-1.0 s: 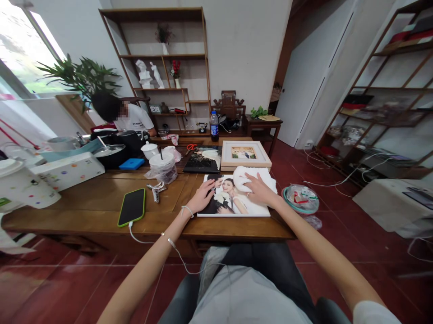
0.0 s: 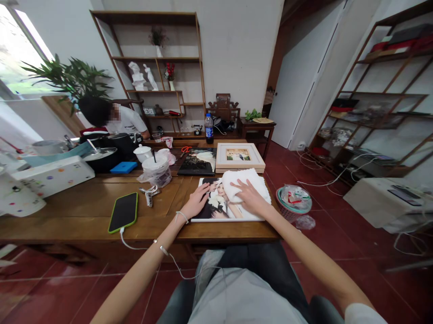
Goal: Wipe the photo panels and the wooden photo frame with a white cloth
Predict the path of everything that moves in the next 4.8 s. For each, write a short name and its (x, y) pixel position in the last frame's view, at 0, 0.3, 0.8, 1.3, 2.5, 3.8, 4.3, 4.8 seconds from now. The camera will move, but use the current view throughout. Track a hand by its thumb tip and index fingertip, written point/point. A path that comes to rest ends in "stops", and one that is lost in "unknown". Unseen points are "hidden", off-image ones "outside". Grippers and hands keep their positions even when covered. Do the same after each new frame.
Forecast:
white cloth: (246, 186) (245, 210) (250, 186) (247, 213) (245, 217) (240, 209) (247, 183) (239, 214)
right hand: (245, 200)/(234, 199) (245, 230)/(233, 230) (248, 199)/(236, 194) (247, 236)/(236, 234) (240, 241)/(231, 236) (243, 229)/(230, 227) (243, 193)/(233, 189) (240, 237)/(229, 236)

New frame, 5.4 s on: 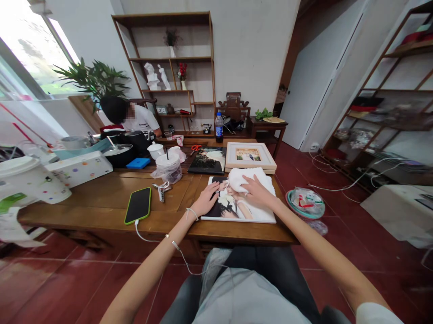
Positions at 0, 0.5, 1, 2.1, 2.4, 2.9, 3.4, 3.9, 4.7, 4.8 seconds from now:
white cloth: (251, 183) (248, 211) (246, 180) (244, 191) (236, 218) (247, 185) (242, 179) (269, 188) (264, 194) (266, 194)
right hand: (246, 193)/(238, 189) (251, 232)/(237, 230) (242, 188)/(234, 184) (233, 204)/(226, 197) (221, 244)/(217, 234) (238, 195)/(231, 189) (237, 189)/(231, 185) (265, 199)/(254, 191) (259, 205)/(247, 198) (263, 205)/(251, 197)

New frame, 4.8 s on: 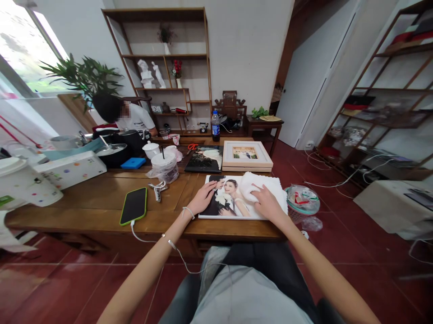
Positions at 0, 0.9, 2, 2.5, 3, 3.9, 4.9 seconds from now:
white cloth: (263, 192) (268, 207) (271, 202) (255, 178) (258, 192) (255, 183) (251, 179)
right hand: (260, 203)/(248, 195) (260, 222)/(249, 214) (267, 216)/(255, 208) (256, 190)/(245, 188) (257, 208)/(245, 203) (253, 196)/(243, 191) (248, 188)/(240, 184)

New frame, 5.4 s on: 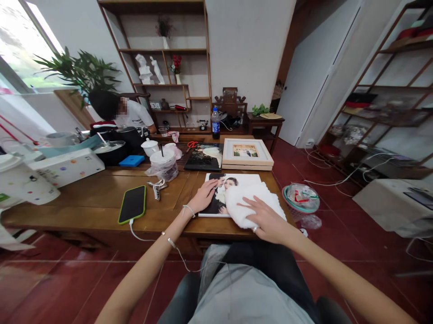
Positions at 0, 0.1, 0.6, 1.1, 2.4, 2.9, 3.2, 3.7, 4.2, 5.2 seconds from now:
white cloth: (255, 205) (252, 196) (246, 176) (245, 209) (243, 179) (244, 199) (246, 208) (253, 178) (235, 206) (228, 175)
right hand: (257, 228)/(243, 223) (255, 213)/(242, 208) (241, 187)/(232, 181) (244, 232)/(232, 229) (238, 190)/(231, 187) (239, 219)/(229, 215) (250, 229)/(235, 228) (243, 188)/(236, 182) (233, 229)/(221, 227) (217, 176)/(215, 176)

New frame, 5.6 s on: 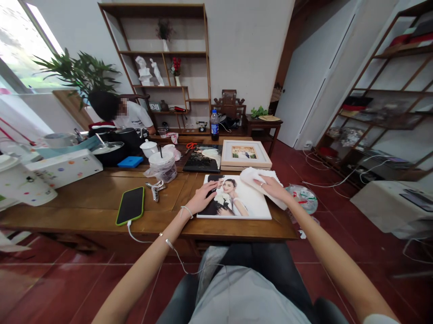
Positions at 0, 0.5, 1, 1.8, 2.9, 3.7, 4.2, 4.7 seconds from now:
white cloth: (261, 183) (257, 180) (253, 203) (255, 202) (251, 206) (245, 180) (245, 210) (247, 181)
right hand: (255, 181)/(252, 176) (253, 185)/(244, 181) (258, 226)/(245, 224) (257, 224)/(241, 220) (249, 229)/(236, 224) (239, 191)/(231, 187) (247, 234)/(234, 231) (239, 190)/(233, 186)

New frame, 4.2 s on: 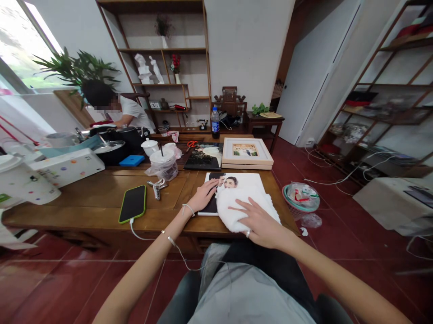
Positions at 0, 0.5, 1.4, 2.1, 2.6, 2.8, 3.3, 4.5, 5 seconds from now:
white cloth: (247, 208) (249, 178) (245, 183) (242, 212) (247, 185) (252, 177) (251, 206) (236, 210) (250, 185)
right hand: (249, 231)/(236, 228) (241, 188)/(234, 184) (240, 192)/(231, 188) (239, 239)/(230, 235) (240, 194)/(235, 191) (244, 182)/(239, 178) (249, 226)/(239, 224) (228, 236)/(220, 230) (245, 191)/(237, 187)

